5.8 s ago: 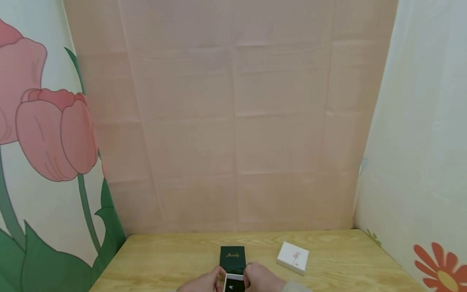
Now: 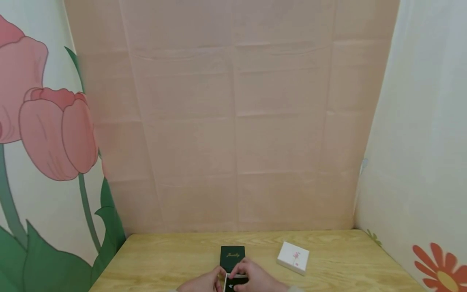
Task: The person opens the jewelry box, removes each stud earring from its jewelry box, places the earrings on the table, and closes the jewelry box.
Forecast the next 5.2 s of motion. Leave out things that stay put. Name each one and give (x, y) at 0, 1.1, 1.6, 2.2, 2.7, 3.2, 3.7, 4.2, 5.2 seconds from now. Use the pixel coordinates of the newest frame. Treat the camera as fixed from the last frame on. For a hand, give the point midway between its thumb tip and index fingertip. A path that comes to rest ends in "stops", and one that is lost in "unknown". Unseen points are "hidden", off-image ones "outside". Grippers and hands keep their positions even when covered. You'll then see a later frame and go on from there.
small silver stud earring: (231, 286) (231, 286) (231, 286) hidden hidden hidden hidden hidden (272, 281)
right hand: (241, 284) (239, 287) (240, 288) (240, 289) (241, 289) (242, 288) (253, 274) (278, 267) (284, 281)

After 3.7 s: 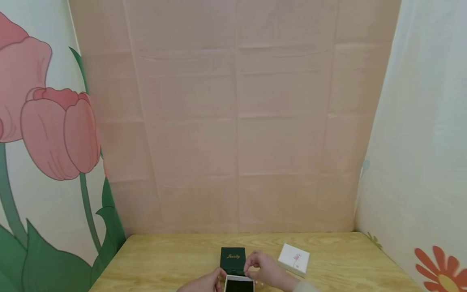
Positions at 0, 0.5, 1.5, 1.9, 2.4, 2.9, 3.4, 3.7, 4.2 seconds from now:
right hand: (254, 275) (279, 268) (285, 283) (281, 285) (281, 286) (280, 284) (274, 274) (271, 273) (270, 274)

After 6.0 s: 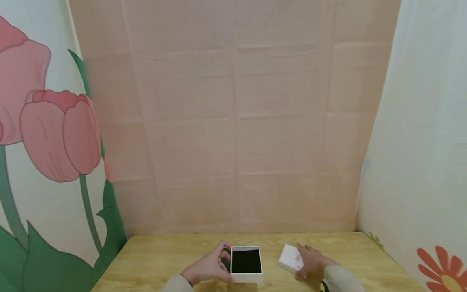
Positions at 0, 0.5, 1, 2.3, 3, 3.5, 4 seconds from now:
white jewelry box base with black insert: (247, 264) (247, 264) (247, 264) (246, 280) (247, 282) stops
white box lid with pink flower print: hidden hidden (272, 230) (247, 260) (248, 261) stops

